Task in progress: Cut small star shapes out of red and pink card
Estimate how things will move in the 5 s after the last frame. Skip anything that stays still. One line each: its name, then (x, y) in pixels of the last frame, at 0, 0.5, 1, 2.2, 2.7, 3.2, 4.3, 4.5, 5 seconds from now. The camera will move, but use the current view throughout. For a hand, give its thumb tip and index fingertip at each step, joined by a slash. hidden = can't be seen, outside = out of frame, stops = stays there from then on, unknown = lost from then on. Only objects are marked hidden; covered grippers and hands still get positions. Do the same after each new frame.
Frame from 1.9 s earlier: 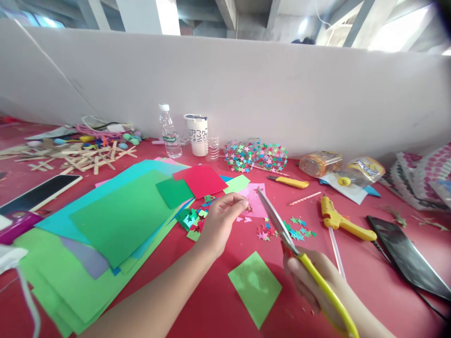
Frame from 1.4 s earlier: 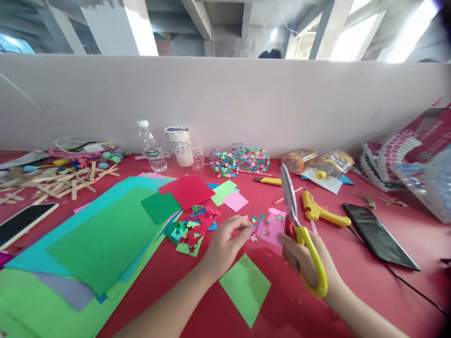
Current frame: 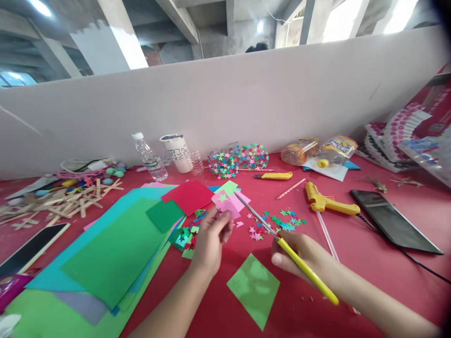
yellow-handled scissors: (280, 241) (281, 250) (284, 252) (284, 252) (285, 251) (282, 251) (278, 258) stops
pink card with star cutouts: (226, 206) (227, 211) (229, 207) (227, 208) (229, 208) (229, 213) (232, 214) stops
left hand: (233, 212)/(226, 220) (230, 214)/(223, 226) (231, 215)/(225, 227) (232, 214)/(222, 231) (231, 215)/(223, 232) (226, 209)/(226, 215) (234, 212)/(230, 215) stops
right hand: (264, 257)/(285, 260) (269, 263)/(291, 273) (266, 261)/(295, 275) (266, 257)/(292, 277) (265, 256)/(291, 274) (265, 260)/(293, 273) (268, 264)/(289, 289) (267, 264)/(285, 290) (267, 263)/(289, 286)

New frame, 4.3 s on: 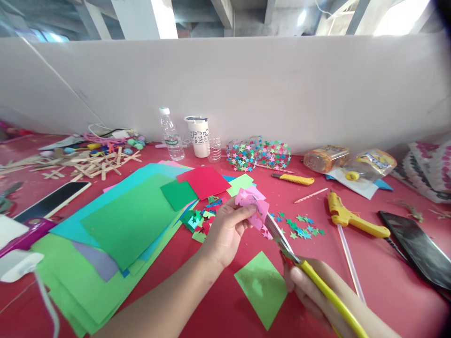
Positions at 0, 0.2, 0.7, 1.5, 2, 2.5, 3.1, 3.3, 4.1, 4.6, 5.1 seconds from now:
pink card with star cutouts: (253, 206) (253, 206) (253, 206) (255, 207) (251, 194) (244, 194) (241, 195) (242, 195) stops
left hand: (259, 205)/(252, 206) (260, 205)/(253, 207) (260, 205)/(254, 205) (258, 209)/(253, 205) (252, 203)/(248, 206) (252, 202)/(250, 207) (248, 203)/(243, 213) stops
right hand: (292, 266)/(304, 297) (291, 266)/(298, 295) (290, 265)/(304, 293) (294, 262)/(307, 288) (280, 258)/(298, 282) (275, 264)/(296, 285) (282, 266)/(300, 288) (284, 266)/(300, 289) (278, 262)/(302, 288) (276, 262)/(301, 289) (285, 258)/(302, 286)

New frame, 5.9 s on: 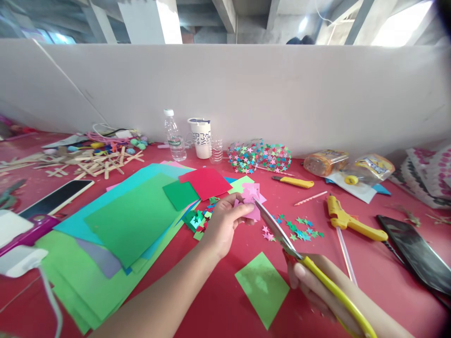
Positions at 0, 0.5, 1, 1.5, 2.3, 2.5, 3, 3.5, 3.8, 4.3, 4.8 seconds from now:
right hand: (296, 263)/(307, 290) (291, 263)/(297, 290) (290, 261)/(298, 290) (283, 258)/(296, 289) (280, 257)/(295, 284) (276, 261)/(297, 285) (283, 264)/(296, 288) (289, 265)/(295, 287) (292, 265)/(303, 289) (291, 260)/(300, 288) (285, 261)/(299, 286)

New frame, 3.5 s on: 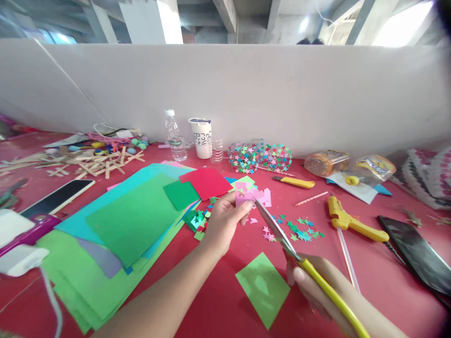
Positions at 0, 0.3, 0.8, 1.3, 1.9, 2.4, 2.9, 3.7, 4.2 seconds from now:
yellow-handled scissors: (301, 261) (301, 261) (303, 262) (301, 261) (301, 259) (301, 259) (302, 259) (297, 255) (297, 242)
left hand: (252, 201)/(246, 213) (252, 202)/(249, 213) (253, 202)/(249, 213) (252, 201)/(250, 209) (250, 202)/(249, 207) (250, 202)/(248, 209) (249, 202)/(245, 210) (250, 202)/(248, 209) (253, 194)/(247, 203)
right hand: (290, 265)/(296, 288) (293, 265)/(304, 290) (292, 261)/(301, 288) (286, 261)/(300, 286) (291, 263)/(303, 287) (296, 261)/(302, 288) (284, 259)/(305, 289) (278, 257)/(301, 283) (298, 257)/(310, 263)

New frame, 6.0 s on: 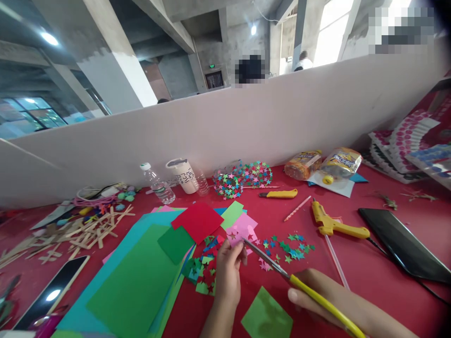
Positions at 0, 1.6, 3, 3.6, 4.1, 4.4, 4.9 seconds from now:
right hand: (285, 289)/(310, 303) (277, 286)/(300, 309) unknown

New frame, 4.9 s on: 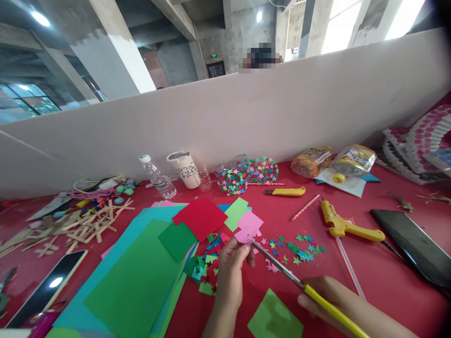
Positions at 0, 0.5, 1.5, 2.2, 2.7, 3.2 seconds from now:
right hand: (292, 300)/(313, 318) (288, 298)/(303, 321) (289, 298)/(310, 320) (288, 299)/(313, 313) (293, 294)/(308, 320) (294, 297)/(308, 321)

